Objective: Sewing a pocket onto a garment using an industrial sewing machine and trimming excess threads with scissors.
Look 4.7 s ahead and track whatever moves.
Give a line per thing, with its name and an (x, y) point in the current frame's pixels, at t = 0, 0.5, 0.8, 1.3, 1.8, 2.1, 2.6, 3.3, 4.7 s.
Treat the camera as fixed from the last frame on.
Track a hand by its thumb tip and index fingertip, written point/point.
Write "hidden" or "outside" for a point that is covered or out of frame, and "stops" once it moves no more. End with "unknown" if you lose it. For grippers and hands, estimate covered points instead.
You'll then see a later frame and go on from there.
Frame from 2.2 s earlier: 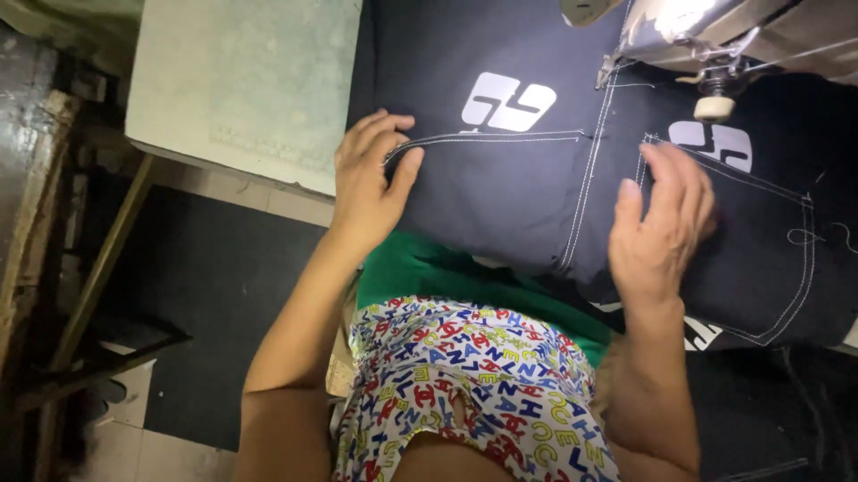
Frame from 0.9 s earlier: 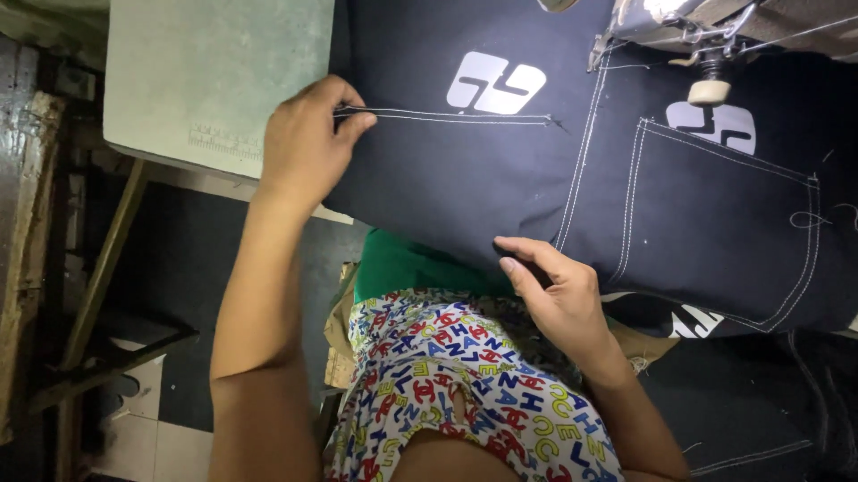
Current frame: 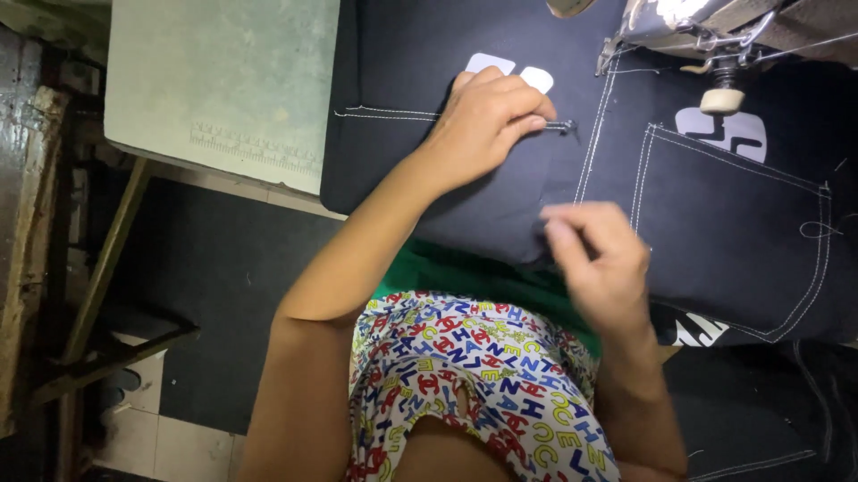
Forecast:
left hand: (543, 125)/(545, 119) (540, 117)/(537, 89) (534, 114)/(537, 86) (548, 119)/(553, 81) (546, 115)/(541, 75) (545, 120)/(547, 87) (546, 121)/(552, 92) (536, 123)/(553, 90) (540, 108)/(558, 68)
right hand: (554, 224)/(544, 213) (544, 128)/(579, 106) (539, 126)/(587, 100) (547, 121)/(594, 113) (513, 221)/(545, 199) (522, 233)/(518, 227) (508, 232)/(537, 213) (508, 239)/(519, 220) (519, 230)/(528, 207)

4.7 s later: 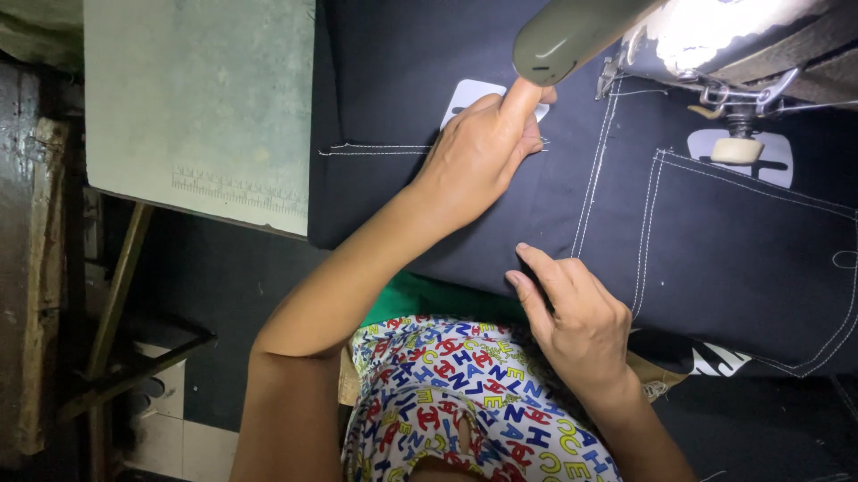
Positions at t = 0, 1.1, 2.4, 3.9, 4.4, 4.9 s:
dark navy garment with white prints: (591, 190) (599, 186) (589, 192) (591, 187) (630, 150) (640, 139)
dark navy pocket piece: (429, 212) (438, 211) (431, 213) (433, 208) (457, 190) (464, 181)
left hand: (532, 141)/(549, 100) (551, 132)/(536, 127) (541, 246)/(554, 176) (542, 249)/(555, 177) (574, 218)/(586, 142) (584, 206)/(598, 129)
right hand: (513, 272)/(522, 248) (520, 267)/(524, 245) (808, 320)/outside (839, 310)/outside unknown

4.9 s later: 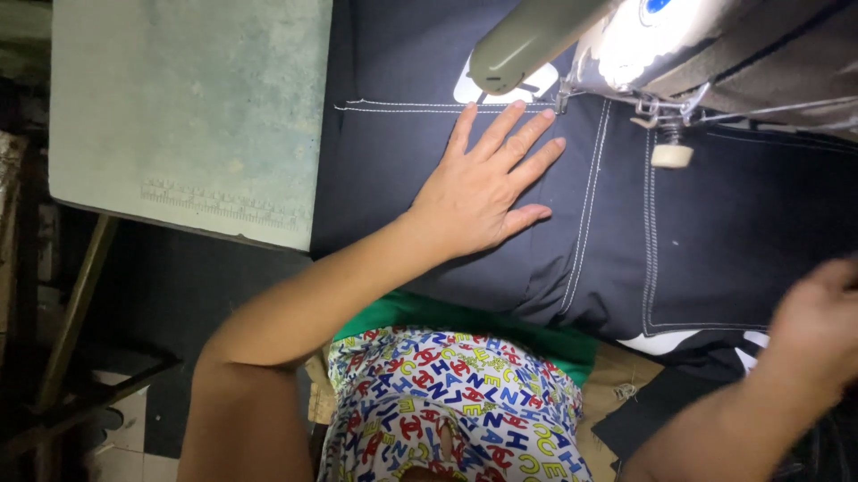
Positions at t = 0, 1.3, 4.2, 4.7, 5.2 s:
dark navy garment with white prints: (598, 151) (598, 173) stops
left hand: (552, 213)/(561, 142) (598, 119)/(606, 105) (390, 130)/(423, 114) (343, 110)/(344, 95) (521, 187)/(552, 157)
right hand: (852, 246)/(827, 296) (558, 181)/(560, 159) (821, 284)/(804, 316) (632, 276)/(617, 259) (518, 239)/(568, 215)

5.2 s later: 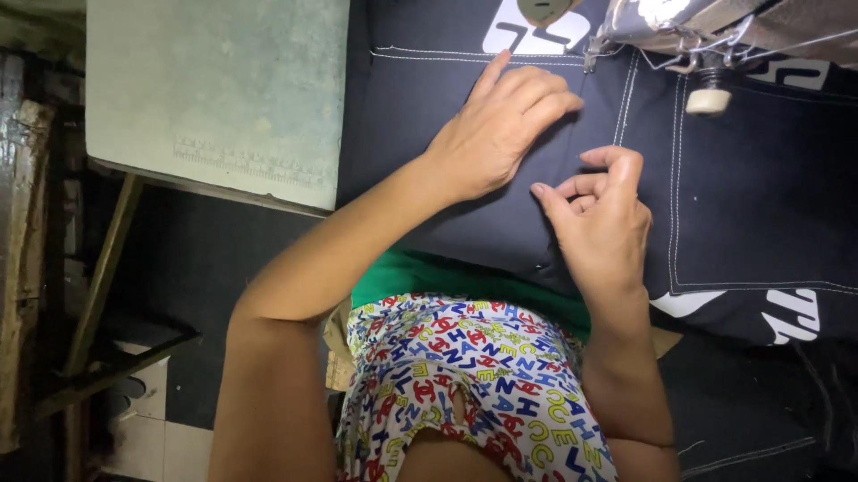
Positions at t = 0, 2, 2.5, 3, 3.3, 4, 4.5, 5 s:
dark navy garment with white prints: (623, 118) (635, 90) (634, 113) (632, 117) (630, 121) (620, 122) (598, 119) (595, 118)
dark navy pocket piece: (466, 155) (475, 126) (473, 124) (472, 130) (476, 129) (479, 125) stops
left hand: (542, 137)/(576, 106) (540, 128)/(556, 113) (536, 200)/(553, 139) (532, 183)/(546, 140) (534, 141)/(552, 133) (512, 165)/(538, 115) (401, 75)/(393, 42) (347, 100)/(382, 78)

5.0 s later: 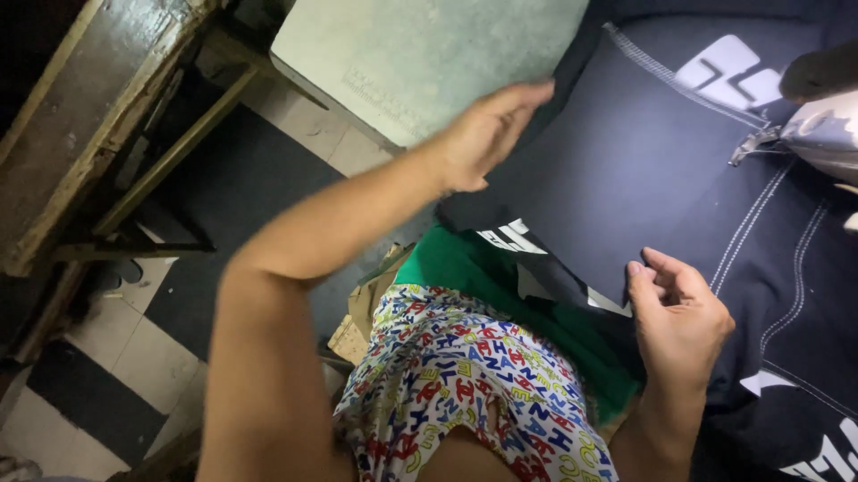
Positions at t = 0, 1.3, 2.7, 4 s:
dark navy garment with white prints: (757, 201) (754, 198) (771, 224) (758, 235)
dark navy pocket piece: (633, 171) (618, 173) stops
left hand: (542, 98)/(557, 94) (445, 217)/(453, 206) (668, 217)/(694, 212) (651, 256)/(708, 222)
right hand: (640, 266)/(650, 252) (638, 267)/(648, 252) (655, 288)/(654, 276) (642, 270)/(699, 258)

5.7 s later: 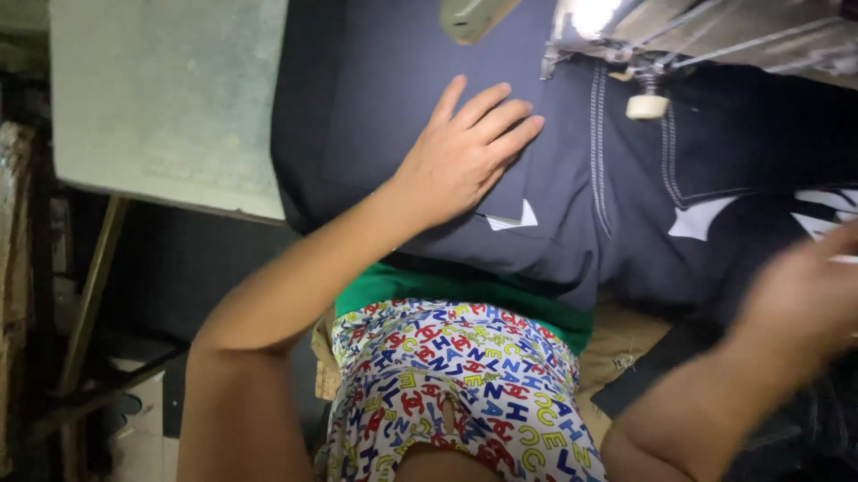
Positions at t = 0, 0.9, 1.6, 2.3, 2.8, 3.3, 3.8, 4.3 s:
dark navy garment with white prints: (597, 120) (592, 127) (582, 130) (582, 132) (580, 132) (584, 134) (592, 131) (615, 119)
dark navy pocket piece: (436, 94) (429, 105) (430, 108) (429, 110) (427, 111) (430, 110) (424, 98) (413, 54)
left hand: (514, 156)/(537, 122) (511, 158)/(534, 125) (472, 210)/(476, 198) (474, 195)/(474, 184) (462, 200)/(465, 190) (454, 194)/(451, 209) (475, 188)/(472, 188) (480, 137)/(475, 138)

